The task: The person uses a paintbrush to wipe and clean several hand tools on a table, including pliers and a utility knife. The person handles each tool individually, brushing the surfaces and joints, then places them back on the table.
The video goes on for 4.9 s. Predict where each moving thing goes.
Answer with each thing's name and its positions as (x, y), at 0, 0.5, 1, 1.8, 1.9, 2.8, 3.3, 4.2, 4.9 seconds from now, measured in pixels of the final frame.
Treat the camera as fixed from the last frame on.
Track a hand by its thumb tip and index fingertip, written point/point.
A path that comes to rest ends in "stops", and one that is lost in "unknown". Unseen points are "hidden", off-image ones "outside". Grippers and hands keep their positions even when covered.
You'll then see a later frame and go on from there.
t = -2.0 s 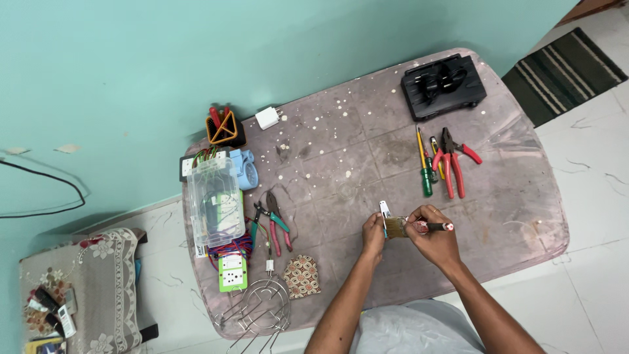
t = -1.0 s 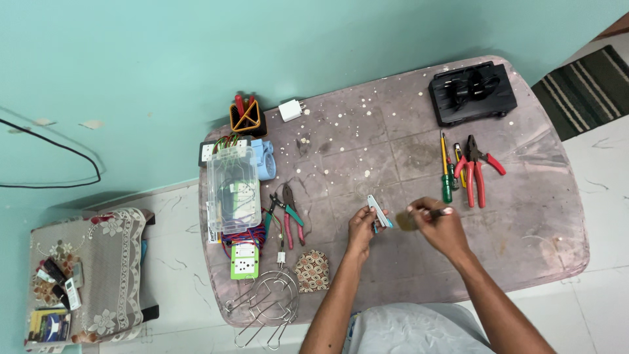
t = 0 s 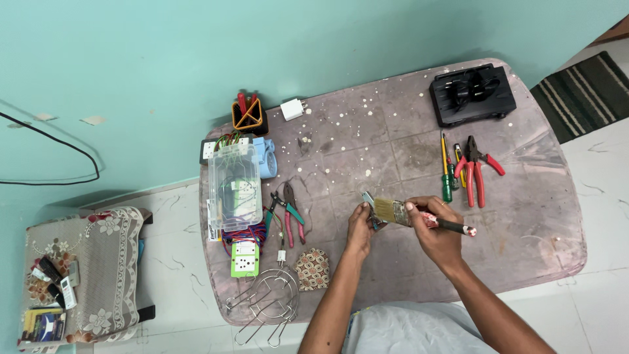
paintbrush: (415, 215) (408, 232) (437, 215) (421, 216) (417, 209) (424, 206) (413, 222) (402, 214) (402, 210)
left hand: (366, 204)/(375, 203) (363, 205)/(373, 201) (366, 210)/(381, 205) (364, 207)/(375, 206) (367, 207)/(378, 206) (360, 202)/(379, 201) (353, 197)/(374, 195) (361, 196)/(377, 193) (364, 196)/(381, 194)
right hand: (409, 206)/(410, 203) (401, 225)/(402, 222) (433, 200)/(431, 203) (411, 205)/(414, 209) (410, 200)/(413, 205) (421, 202)/(419, 199) (408, 216)/(407, 217) (397, 212)/(400, 211) (394, 208)/(396, 204)

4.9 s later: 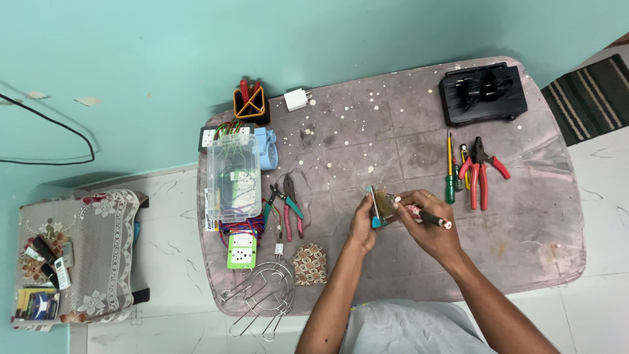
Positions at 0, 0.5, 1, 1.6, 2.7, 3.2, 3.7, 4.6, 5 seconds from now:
paintbrush: (406, 210) (408, 217) (412, 218) (428, 220) (428, 224) (413, 239) (415, 236) (400, 230) (405, 230)
small white and blue stapler: (374, 207) (375, 209) (378, 212) (371, 208) (377, 210) (378, 210) (385, 214) (382, 209) (380, 214)
left hand: (366, 192)/(384, 190) (367, 196)/(384, 195) (373, 196)/(389, 195) (363, 192)/(384, 190) (372, 196)/(383, 190) (364, 192)/(374, 192) (367, 198)/(371, 194) (368, 200)/(368, 196) (365, 203)/(365, 199)
right hand: (397, 208)/(400, 204) (401, 217)/(403, 212) (403, 219)/(405, 215) (423, 215)/(425, 215) (417, 213)/(426, 221) (394, 227)/(395, 225) (394, 223)/(398, 221) (383, 235)/(386, 224) (390, 231)/(391, 223)

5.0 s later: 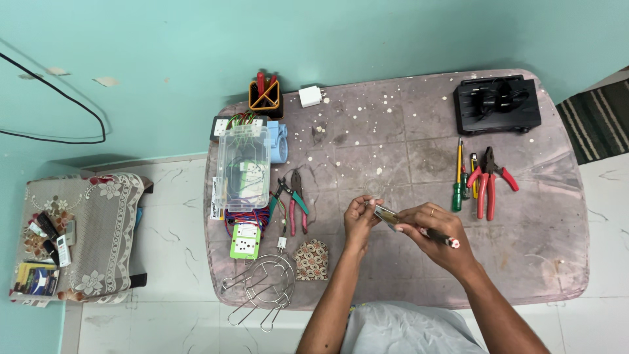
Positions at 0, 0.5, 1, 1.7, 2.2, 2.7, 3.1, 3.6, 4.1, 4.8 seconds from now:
paintbrush: (413, 227) (408, 223) (409, 225) (409, 226) (407, 223) (416, 215) (407, 207) (393, 206) (366, 205) (361, 211)
small white and blue stapler: (385, 213) (386, 212) (387, 216) (388, 215) (386, 213) (358, 200) (356, 204) (355, 206) (346, 212) (353, 217)
left hand: (371, 201)/(372, 197) (375, 202)/(376, 198) (377, 204)/(379, 201) (378, 206)/(380, 202) (375, 204)/(377, 200) (339, 192)/(340, 190) (340, 195)/(341, 192) (338, 197)/(339, 195) (329, 201)/(330, 200) (335, 203)/(337, 201)
right hand: (398, 228)/(400, 219) (395, 220)/(399, 215) (394, 217)/(395, 213) (399, 220)/(403, 218) (395, 218)/(403, 219) (410, 201)/(411, 206) (399, 199)/(402, 199) (387, 207)/(391, 202) (369, 221)/(360, 205) (371, 236)/(357, 224)

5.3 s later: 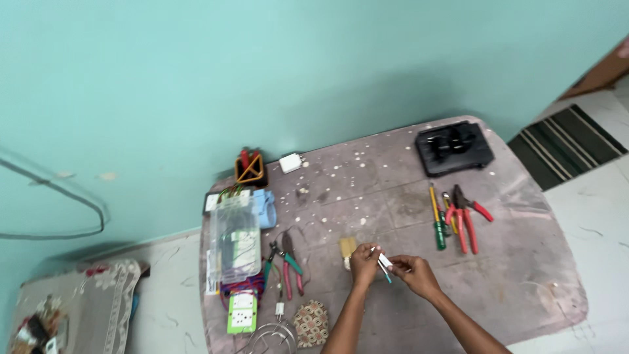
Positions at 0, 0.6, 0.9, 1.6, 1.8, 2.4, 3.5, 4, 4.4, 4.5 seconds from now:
small white and blue stapler: (384, 265) (472, 235) (484, 224) (483, 223) (483, 222) (485, 228) stops
left hand: (379, 247)/(377, 244) (478, 230)/(477, 229) (496, 226)/(491, 232) (505, 223)/(498, 234) (503, 228)/(478, 215) (373, 261)/(355, 256) (366, 263)/(358, 266) (367, 264)/(362, 273) (358, 259)/(355, 271) (349, 258)/(349, 268)
right hand: (391, 267)/(390, 262) (481, 239)/(481, 234) (496, 228)/(496, 225) (497, 225)/(499, 220) (484, 225)/(484, 215) (373, 265)/(373, 258) (360, 287)/(353, 280) (356, 288)/(348, 282) (353, 287)/(355, 282) (351, 282)/(355, 279)

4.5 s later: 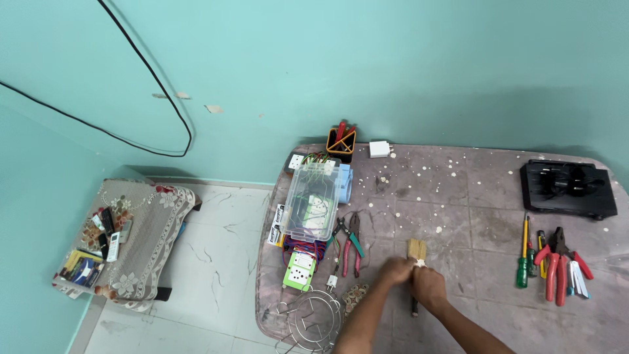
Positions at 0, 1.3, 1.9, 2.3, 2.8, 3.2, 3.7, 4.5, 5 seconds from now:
paintbrush: (417, 267) (417, 267) (417, 267) (417, 267) (417, 267) (421, 273) (433, 275) (455, 266) (465, 277)
teal-handled wire cutters: (343, 232) (355, 230) (405, 244) (409, 257) (396, 259) (392, 258) (393, 261) (403, 266) (407, 266)
left hand: (420, 255)/(412, 265) (353, 236)/(340, 223) (390, 252)/(388, 244) (403, 257)/(404, 259) (387, 251)/(397, 247) (383, 251)/(393, 248) (385, 253)/(395, 250) (395, 257)/(406, 255) (399, 256)/(411, 255)
right hand: (411, 279)/(415, 278) (367, 243)/(365, 241) (422, 273)/(417, 270) (426, 288)/(422, 283) (422, 292)/(420, 288) (420, 291)/(423, 272) (437, 279)/(427, 279) (452, 266)/(453, 252) (468, 273)/(466, 267)

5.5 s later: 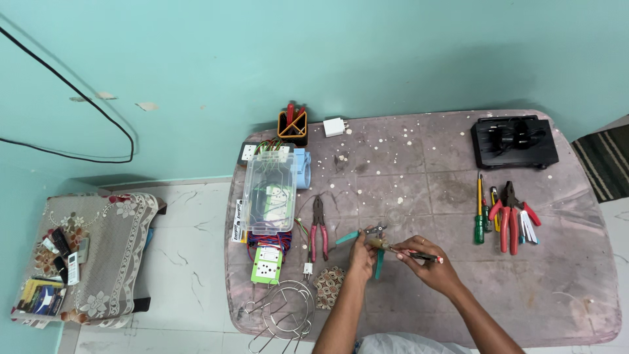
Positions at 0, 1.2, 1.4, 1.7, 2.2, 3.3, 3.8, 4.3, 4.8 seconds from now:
paintbrush: (400, 251) (402, 246) (410, 243) (408, 245) (413, 240) (424, 232) (403, 236) stops
teal-handled wire cutters: (370, 236) (369, 238) (369, 238) (370, 239) (372, 241) (378, 242) stops
left hand: (360, 230)/(372, 226) (360, 232)/(371, 228) (360, 232)/(370, 228) (362, 232)/(372, 228) (366, 233)/(375, 231) stops
right hand: (399, 255)/(395, 246) (403, 248)/(400, 245) (408, 247)/(406, 244) (408, 249)/(406, 246) (410, 237)/(409, 235) (421, 228)/(421, 226) (403, 234)/(402, 234) (404, 233)/(403, 234) (399, 238)/(398, 231)

